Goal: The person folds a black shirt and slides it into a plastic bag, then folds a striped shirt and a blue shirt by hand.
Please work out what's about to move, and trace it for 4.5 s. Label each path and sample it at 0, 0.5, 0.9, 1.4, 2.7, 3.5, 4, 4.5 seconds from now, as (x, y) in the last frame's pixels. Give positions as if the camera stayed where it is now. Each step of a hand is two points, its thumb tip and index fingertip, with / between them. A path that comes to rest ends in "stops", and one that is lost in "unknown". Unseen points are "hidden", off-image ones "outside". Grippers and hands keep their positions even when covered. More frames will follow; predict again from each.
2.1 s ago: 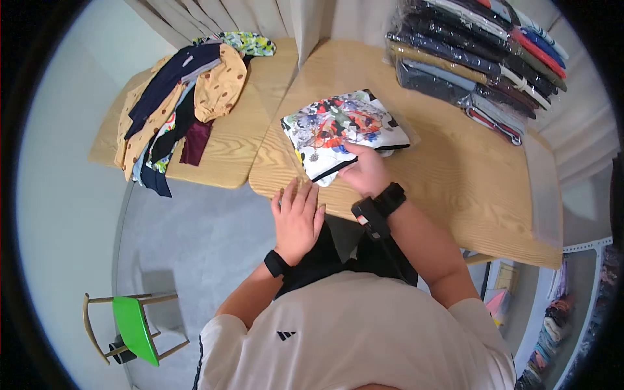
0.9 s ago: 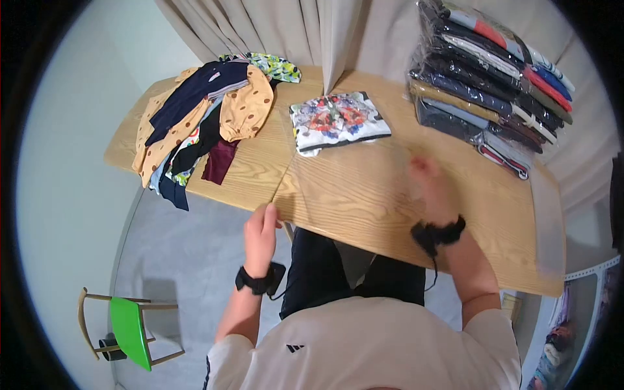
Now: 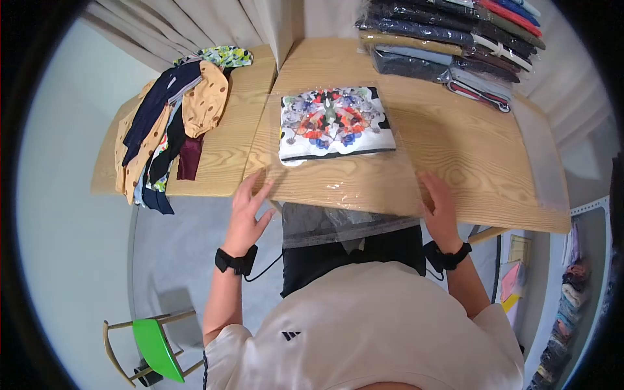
folded white floral-print shirt: (334, 123) (331, 110) (352, 144) (372, 106) (361, 149) (358, 151) (353, 150) (353, 150)
clear plastic bag: (341, 159) (333, 124) (352, 114) (374, 124) (360, 151) (358, 152) (353, 150) (353, 150)
left hand: (270, 210)/(271, 182) (259, 139)/(266, 128) (232, 39)/(249, 51) (274, 153)/(288, 137) (292, 160)/(298, 180) (287, 170)/(287, 180) (340, 163)/(337, 126) (338, 174)/(335, 139)
right hand: (425, 200)/(425, 177) (425, 136)/(417, 125) (462, 28)/(446, 33) (479, 146)/(469, 138) (431, 163)/(425, 180) (363, 179)/(371, 149) (353, 167)/(358, 143) (356, 171)/(362, 145)

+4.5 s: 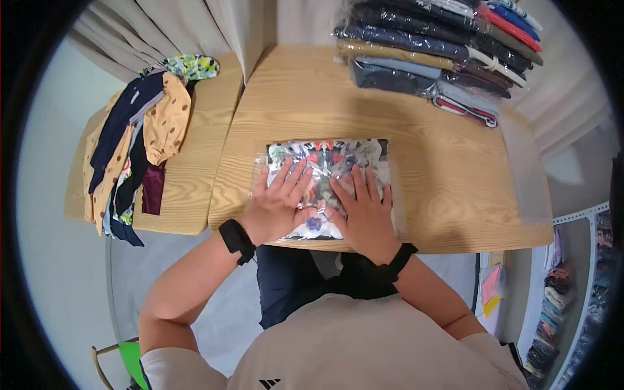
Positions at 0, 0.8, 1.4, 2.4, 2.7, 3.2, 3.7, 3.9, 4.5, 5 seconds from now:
folded white floral-print shirt: (327, 185) (327, 185) (327, 185) (329, 196) (332, 190) (345, 206) stops
clear plastic bag: (327, 186) (327, 186) (327, 186) (327, 198) (330, 192) (342, 206) (343, 208) (344, 208) (340, 205) (341, 203)
left hand: (310, 213)/(306, 172) (321, 223)/(323, 177) (324, 225)/(323, 183) (264, 241)/(266, 221) (252, 220)/(250, 219) (253, 139)/(256, 154) (274, 207)/(272, 210) (277, 207)/(273, 212) (269, 139)/(266, 154) (270, 138)/(269, 150)
right hand: (330, 211)/(337, 180) (330, 217)/(335, 185) (332, 215)/(334, 186) (395, 240)/(395, 219) (404, 223)/(403, 213) (422, 149)/(416, 159) (408, 191)/(403, 197) (406, 190)/(402, 197) (403, 151)/(403, 163) (405, 153)/(405, 160)

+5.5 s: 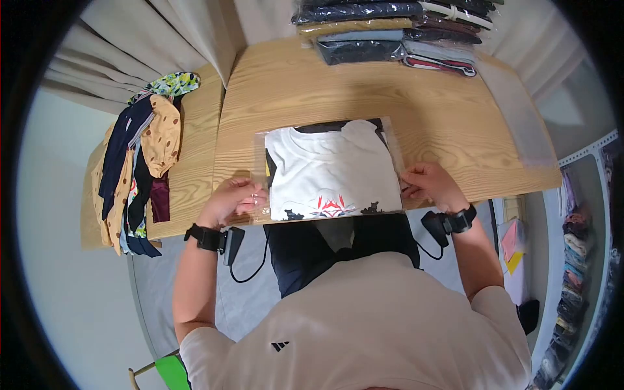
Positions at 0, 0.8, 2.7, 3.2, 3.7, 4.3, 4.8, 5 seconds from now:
folded white floral-print shirt: (331, 171) (366, 185) hidden outside stops
clear plastic bag: (331, 171) (363, 187) hidden outside stops
navy shirt with striped trim: (121, 139) (121, 139) (121, 139) (121, 139) (121, 139) (121, 142) (116, 120) (103, 118)
left hand: (257, 180)/(260, 186) (302, 218)/(309, 232) unknown
right hand: (405, 171)/(401, 177) (398, 221)/(383, 214) unknown

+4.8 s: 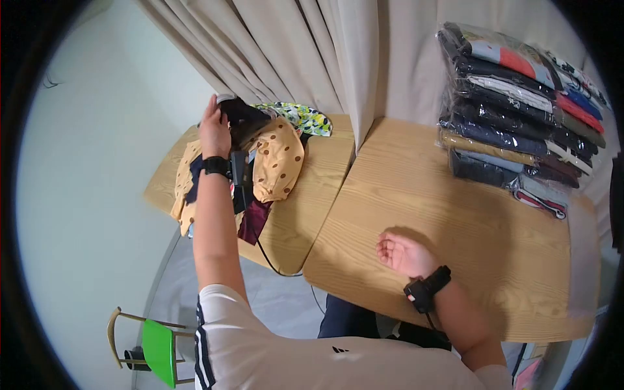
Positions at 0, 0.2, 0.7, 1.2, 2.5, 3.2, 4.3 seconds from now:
navy shirt with striped trim: (239, 122) (233, 116) (295, 206) (292, 244) (423, 249) (403, 245) (433, 256)
left hand: (219, 110)/(215, 96) (186, 98)/(186, 74) (68, 257)/(54, 132) (132, 95)/(147, 42) (370, 297)/(377, 263) (293, 234)/(289, 217) (358, 267)/(360, 234)
right hand: (392, 235)/(383, 240) (385, 247)/(380, 233) (399, 265)/(428, 234) (408, 369)/(399, 333) (483, 315)/(498, 295) (477, 322)/(488, 306) (510, 250)/(517, 246)

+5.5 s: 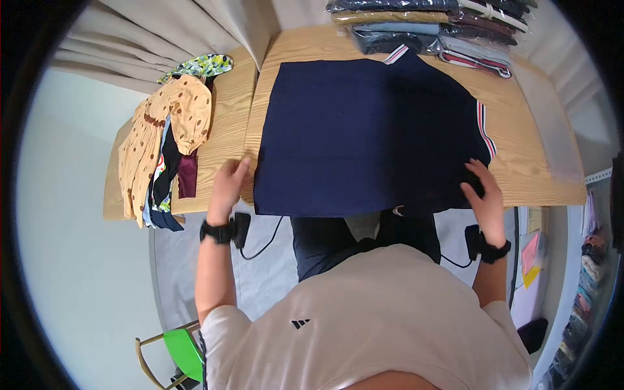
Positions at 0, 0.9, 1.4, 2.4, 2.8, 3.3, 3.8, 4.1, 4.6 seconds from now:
navy shirt with striped trim: (366, 138) (388, 155) (388, 137) (399, 138) (404, 136) (423, 142) (419, 137) (396, 132) (383, 132)
left hand: (246, 159)/(245, 169) (257, 207)/(263, 213) (240, 165)/(254, 166) (291, 140)/(294, 122) (426, 112)/(430, 99) (446, 128)/(440, 119) (412, 85)/(408, 80) (288, 121)/(290, 111) (273, 145)/(265, 141)
right hand: (465, 186)/(469, 169) (472, 221)/(463, 211) (500, 181)/(486, 171) (504, 178)/(500, 176) (501, 179)/(498, 172) (500, 187)/(493, 181) (490, 185)/(495, 179) (487, 182)/(491, 180) (485, 169)/(489, 167)

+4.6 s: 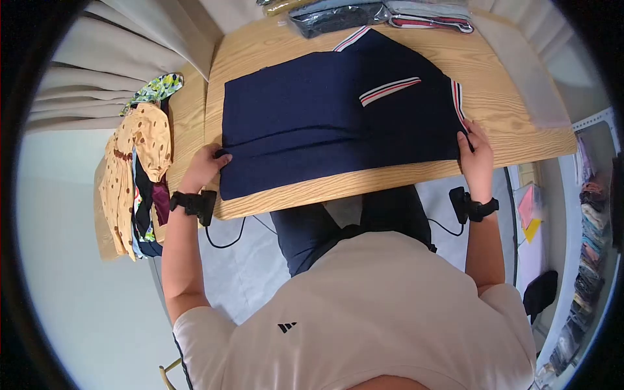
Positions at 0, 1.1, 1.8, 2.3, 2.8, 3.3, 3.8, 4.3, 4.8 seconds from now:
navy shirt with striped trim: (336, 117) (336, 113) (349, 98) (353, 103) (369, 110) (370, 112) (375, 104) (381, 106) (386, 107)
left hand: (230, 155)/(223, 153) (232, 149)/(229, 150) (359, 124)/(369, 116) (346, 120)/(379, 103) (344, 119)/(381, 102) (346, 123)/(384, 100) (406, 95)/(415, 77) (403, 84)/(401, 75) (394, 85)/(403, 79)
right hand: (459, 134)/(463, 131) (434, 87)/(442, 83) (466, 138)/(470, 140) (473, 132)/(472, 140) (472, 140)/(470, 137) (474, 137)/(472, 134) (470, 146)/(477, 142) (479, 135)/(477, 141) (475, 147)/(479, 143)

